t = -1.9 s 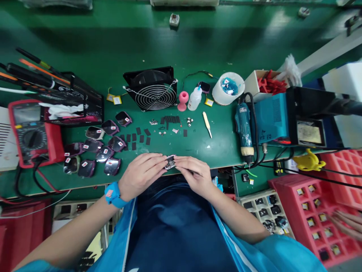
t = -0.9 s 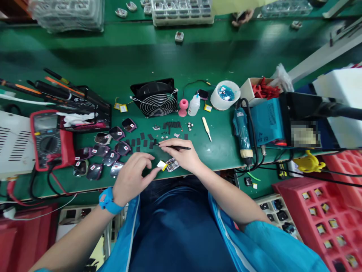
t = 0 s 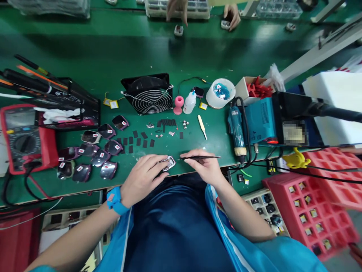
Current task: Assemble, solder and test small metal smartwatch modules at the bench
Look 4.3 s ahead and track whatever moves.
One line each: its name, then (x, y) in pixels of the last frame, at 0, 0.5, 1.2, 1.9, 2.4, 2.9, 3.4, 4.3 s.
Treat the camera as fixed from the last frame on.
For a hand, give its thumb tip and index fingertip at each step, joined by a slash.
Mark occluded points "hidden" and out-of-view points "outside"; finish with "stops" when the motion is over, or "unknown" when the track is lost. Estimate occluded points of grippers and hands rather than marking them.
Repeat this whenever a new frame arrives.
black tweezers: (201, 157) (191, 167) (199, 165) (192, 170) (194, 171) (192, 169) (194, 164) (195, 167)
left hand: (165, 171)/(170, 164) (161, 169)/(166, 167) (160, 170)/(168, 163) (168, 171)/(174, 167) (168, 171)/(173, 169) (169, 171)/(174, 168) (168, 172)/(173, 169) (168, 170)/(169, 172)
right hand: (185, 159)/(183, 158) (178, 169)/(176, 171) (184, 165)/(182, 166) (179, 169)/(174, 171) (179, 169)/(173, 171) (180, 168)/(175, 170) (178, 166)/(176, 166) (180, 171)/(177, 173)

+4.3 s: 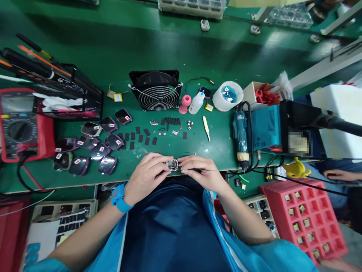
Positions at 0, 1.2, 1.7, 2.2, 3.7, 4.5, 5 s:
small metal smartwatch module: (172, 165) hidden hidden (181, 162) (174, 165) stops
black tweezers: (198, 169) (184, 160) (191, 162) (201, 164) (202, 169) (202, 170) (204, 160)
right hand: (183, 172)/(180, 174) (173, 160)/(172, 161) unknown

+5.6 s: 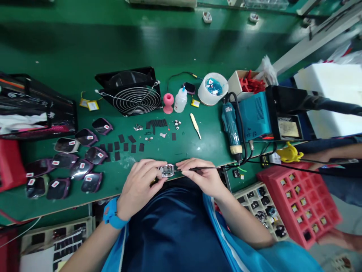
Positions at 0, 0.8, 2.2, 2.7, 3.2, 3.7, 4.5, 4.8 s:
black tweezers: (196, 168) (198, 169) (197, 182) (199, 187) (199, 179) stops
left hand: (164, 175)/(161, 180) (158, 179)/(166, 173) (168, 178)/(170, 176) (167, 176)/(166, 182) stops
right hand: (183, 172)/(182, 173) (185, 172)/(183, 173) (183, 179)/(177, 182) stops

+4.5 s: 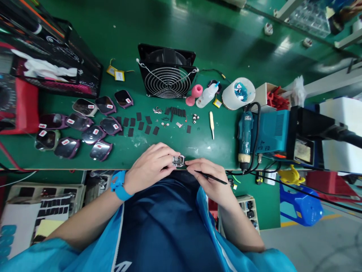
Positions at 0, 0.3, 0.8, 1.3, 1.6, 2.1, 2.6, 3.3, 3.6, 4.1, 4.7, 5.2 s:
left hand: (175, 164)/(171, 169) (175, 164)/(171, 169) (174, 164)/(171, 169) (175, 164)/(172, 169) (175, 164)/(171, 169) (175, 163)/(173, 168) (175, 163)/(174, 166) (175, 163)/(182, 162) stops
right hand: (192, 171)/(185, 173) (191, 171)/(186, 171) (190, 171)/(185, 173) (190, 171)/(185, 173) (191, 171)/(185, 174) (194, 168)/(190, 168) (194, 167)/(189, 169) (195, 167)/(190, 169) (194, 168)/(189, 167) (192, 168)/(188, 168) stops

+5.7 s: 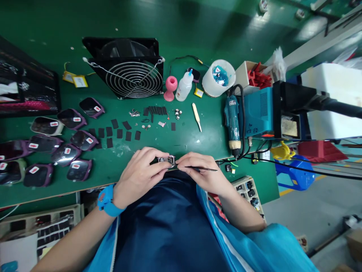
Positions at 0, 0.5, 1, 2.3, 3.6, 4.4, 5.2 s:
left hand: (166, 166)/(171, 166) (166, 166)/(172, 166) (166, 166)/(168, 167) (164, 167)/(155, 178) stops
right hand: (181, 168)/(177, 172) (182, 168)/(177, 173) (182, 169)/(178, 172) (175, 171)/(172, 173) stops

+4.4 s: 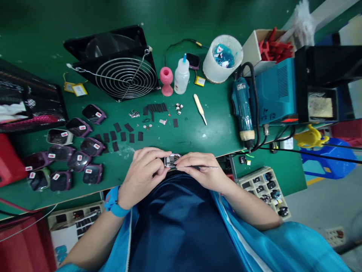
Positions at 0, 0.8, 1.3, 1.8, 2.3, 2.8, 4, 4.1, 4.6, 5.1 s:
black tweezers: (199, 166) (199, 168) (201, 167) (200, 167) (201, 168) (201, 173) (202, 174) (203, 174) (203, 175) (201, 183)

